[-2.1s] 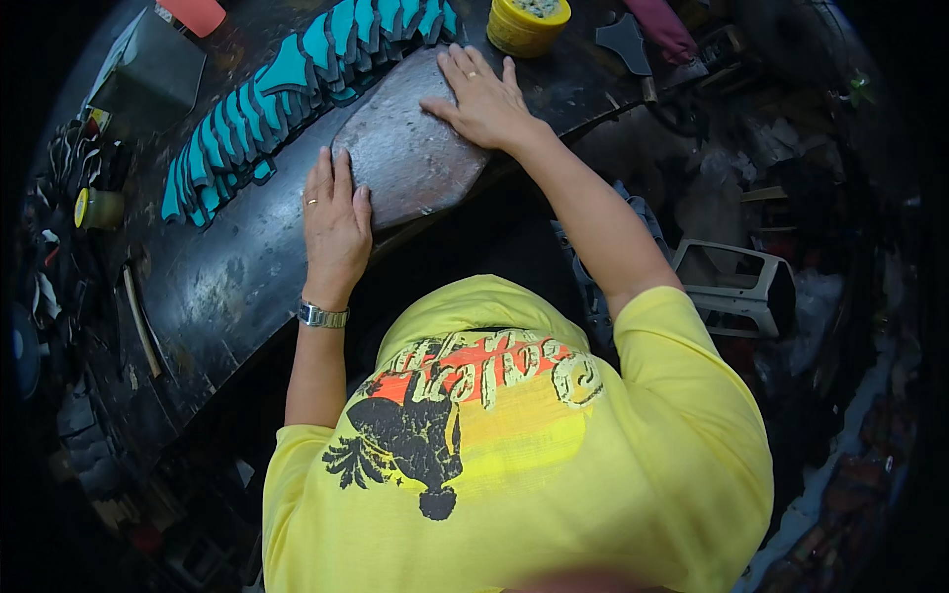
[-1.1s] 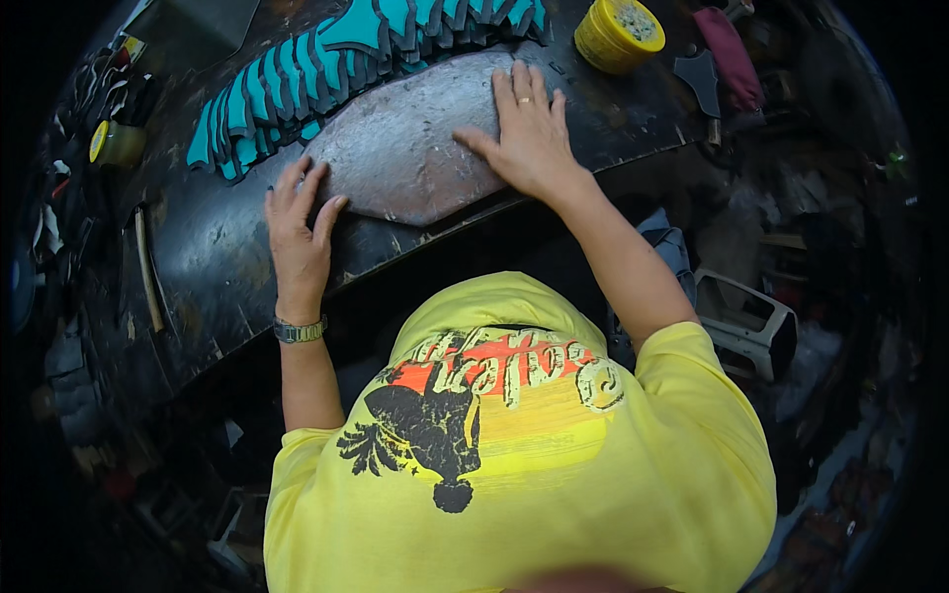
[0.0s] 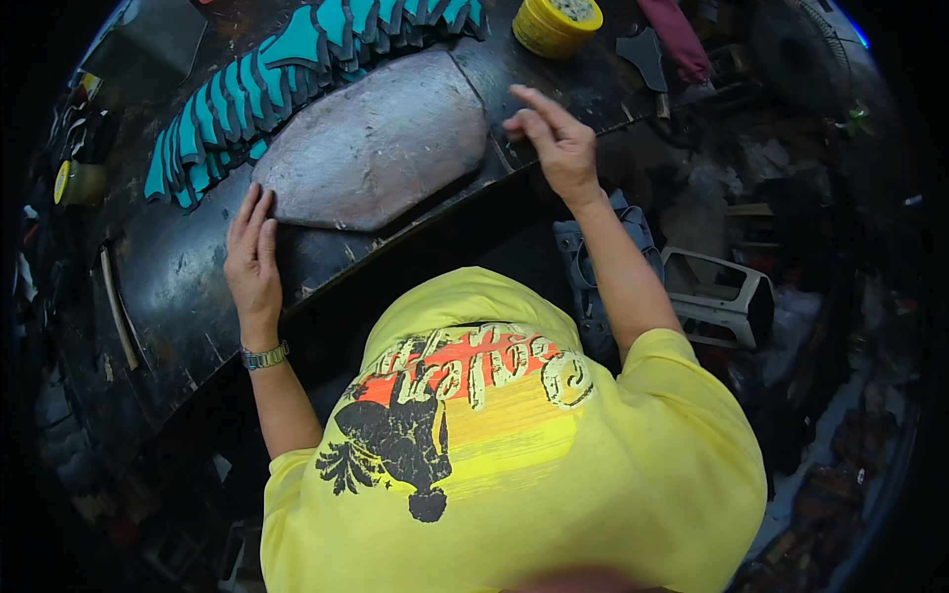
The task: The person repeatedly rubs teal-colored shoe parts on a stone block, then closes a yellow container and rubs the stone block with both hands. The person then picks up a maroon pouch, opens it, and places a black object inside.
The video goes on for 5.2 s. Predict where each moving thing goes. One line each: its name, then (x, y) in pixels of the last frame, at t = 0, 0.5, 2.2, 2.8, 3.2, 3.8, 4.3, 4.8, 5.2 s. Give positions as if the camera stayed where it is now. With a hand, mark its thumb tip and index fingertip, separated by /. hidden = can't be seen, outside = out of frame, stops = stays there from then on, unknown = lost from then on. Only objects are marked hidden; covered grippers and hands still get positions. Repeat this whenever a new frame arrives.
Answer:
left hand: (274, 221)/(267, 193) (250, 228)/(269, 229) (390, 174)/(379, 132) (389, 169)/(378, 125) (439, 143)/(435, 114) (636, 111)/(631, 122) (618, 101)/(613, 96) (612, 126)/(615, 126) (611, 128)/(624, 139)
right hand: (520, 112)/(509, 95) (504, 163)/(515, 119) (435, 161)/(452, 103) (417, 113)/(441, 61) (511, 156)/(503, 130) (632, 171)/(610, 136) (608, 158)/(594, 115) (586, 141)/(599, 89) (584, 185)/(578, 154)

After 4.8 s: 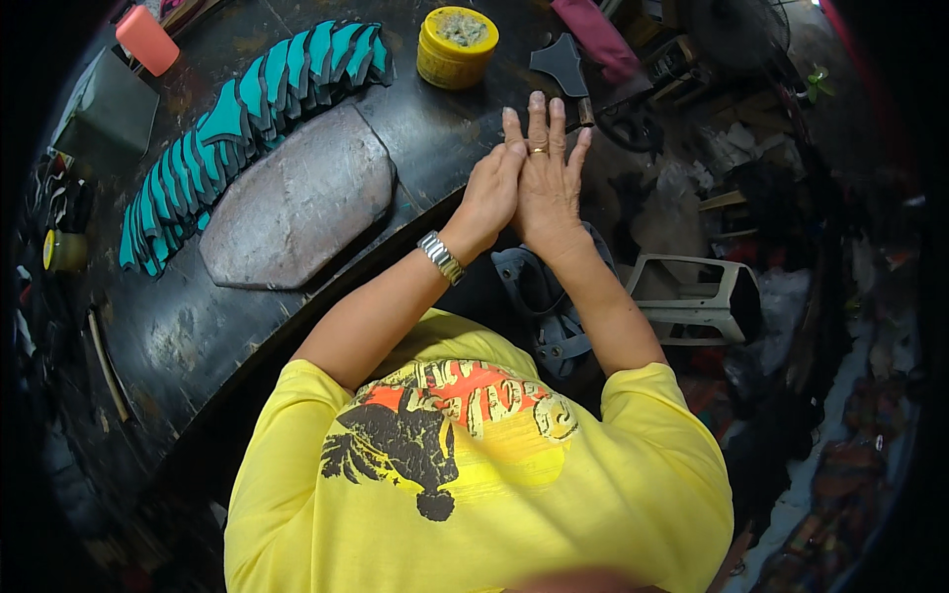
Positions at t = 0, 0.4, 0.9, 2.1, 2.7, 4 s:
left hand: (523, 144)/(533, 143) (523, 146)/(543, 155) (523, 188)/(528, 172) (512, 135)/(508, 109) (499, 173)/(516, 179) (243, 326)/(250, 342)
right hand: (506, 165)/(507, 109) (504, 211)/(493, 180) (551, 179)/(513, 171) (526, 162)/(514, 113) (527, 186)/(485, 174) (598, 40)/(612, 37)

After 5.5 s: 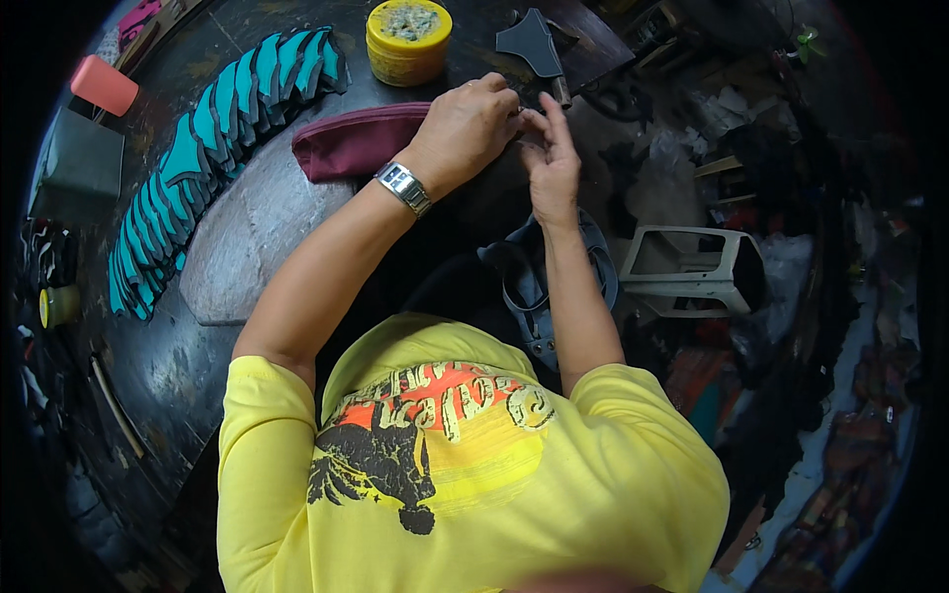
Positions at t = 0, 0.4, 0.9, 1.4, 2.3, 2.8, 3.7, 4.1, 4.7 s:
maroon zippered pouch: (394, 138) (409, 133) (392, 143) (398, 144) (408, 132) (424, 133) (397, 138) (397, 139) (388, 139)
left hand: (515, 122)/(507, 113) (354, 91)/(341, 89) (303, 174)/(315, 155) (351, 187)/(342, 130) (295, 172)/(295, 151) (296, 164)/(293, 156) (296, 167)/(292, 160) (337, 160)/(326, 124) (496, 119)/(495, 88)
right hand: (513, 141)/(541, 96) (480, 134)/(489, 114) (478, 139)/(478, 120) (452, 167)/(459, 108) (305, 159)/(301, 145) (336, 142)/(345, 130) (527, 87)/(531, 93) (498, 88)/(499, 64) (518, 100)/(526, 68)

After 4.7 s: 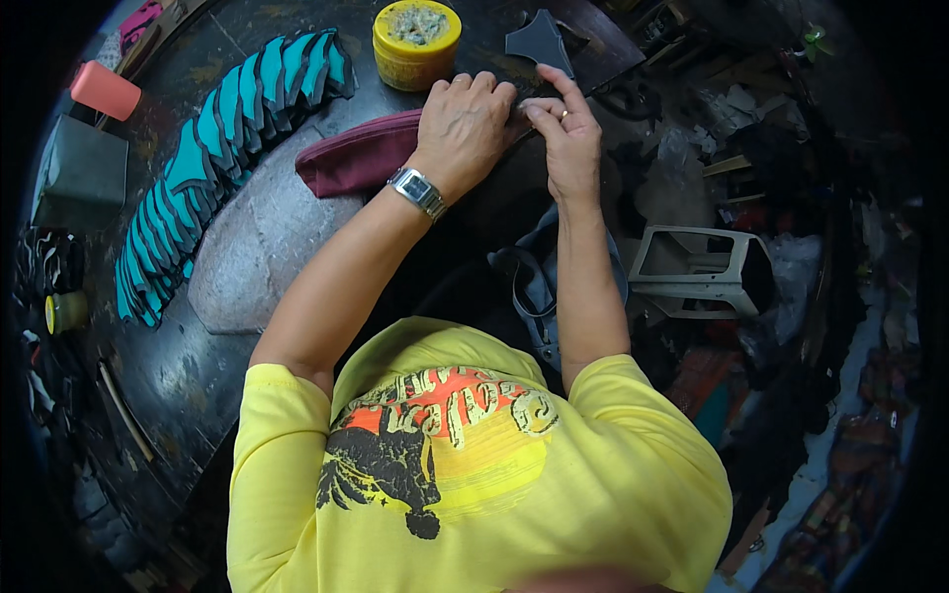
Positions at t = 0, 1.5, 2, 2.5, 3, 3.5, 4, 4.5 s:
black T-shaped shoe piece: (538, 42) (538, 42) (577, 100) (611, 165) (357, 222) (367, 254) (386, 277) (400, 294)
left hand: (507, 124)/(505, 92) (514, 119)/(519, 102) (529, 257)/(543, 229) (489, 297)/(506, 291) (502, 316)/(497, 306) (457, 236)/(507, 236) (388, 291)/(404, 263) (317, 360)/(331, 360)
right hand: (529, 105)/(537, 73) (510, 133)/(529, 73) (555, 50)/(557, 23) (624, 205)/(639, 161) (454, 191)/(452, 111) (455, 353)/(446, 303) (383, 258)/(420, 217) (430, 302)/(407, 263)

